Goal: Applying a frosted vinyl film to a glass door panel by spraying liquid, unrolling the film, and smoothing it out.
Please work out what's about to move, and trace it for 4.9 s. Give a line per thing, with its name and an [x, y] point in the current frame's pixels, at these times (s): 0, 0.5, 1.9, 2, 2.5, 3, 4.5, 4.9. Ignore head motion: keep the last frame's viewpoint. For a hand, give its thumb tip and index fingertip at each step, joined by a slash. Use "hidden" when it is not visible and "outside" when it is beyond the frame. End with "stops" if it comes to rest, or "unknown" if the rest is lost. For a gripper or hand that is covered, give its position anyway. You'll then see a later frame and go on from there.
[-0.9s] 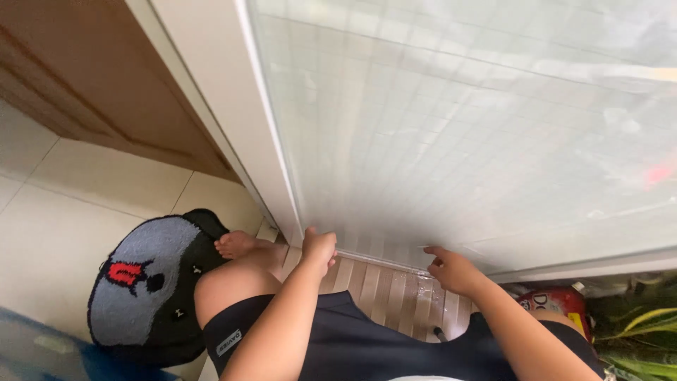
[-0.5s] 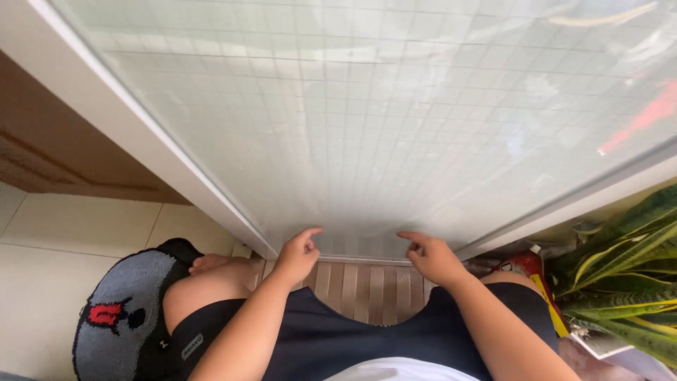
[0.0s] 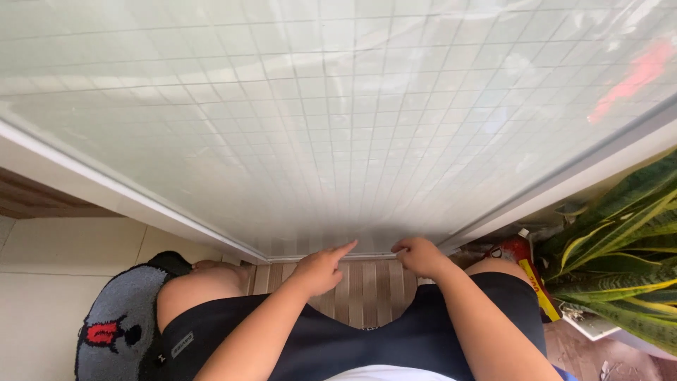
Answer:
left hand: [338, 270]/[353, 243] [390, 261]/[393, 233] [571, 322]/[579, 316] [575, 326]/[585, 321] [611, 370]/[617, 366] [604, 359]/[606, 355] [566, 265]/[555, 243] [656, 338]/[631, 309]
right hand: [404, 256]/[395, 252] [457, 248]/[455, 237] outside outside outside outside [639, 362]/outside outside

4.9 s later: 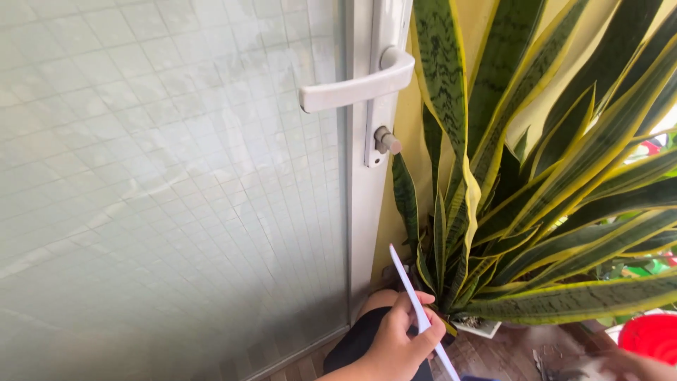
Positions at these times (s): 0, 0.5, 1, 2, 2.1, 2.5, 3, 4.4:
white squeegee with pink blade: [421, 313] [435, 317] [364, 314] outside outside [119, 93] outside outside
blue spray bottle: hidden hidden hidden [218, 261] [283, 253] [388, 228] [471, 96] [480, 219]
frosted vinyl film with grid backing: [180, 175] [180, 175] [180, 175] [180, 175] [180, 175] [180, 175] [180, 175] [157, 183]
left hand: [441, 321]/[431, 305] [445, 317]/[435, 302] [383, 300]/[378, 272] outside outside [58, 178]/[45, 110] outside unknown
right hand: [601, 358]/[590, 340] [574, 319]/[579, 306] unknown

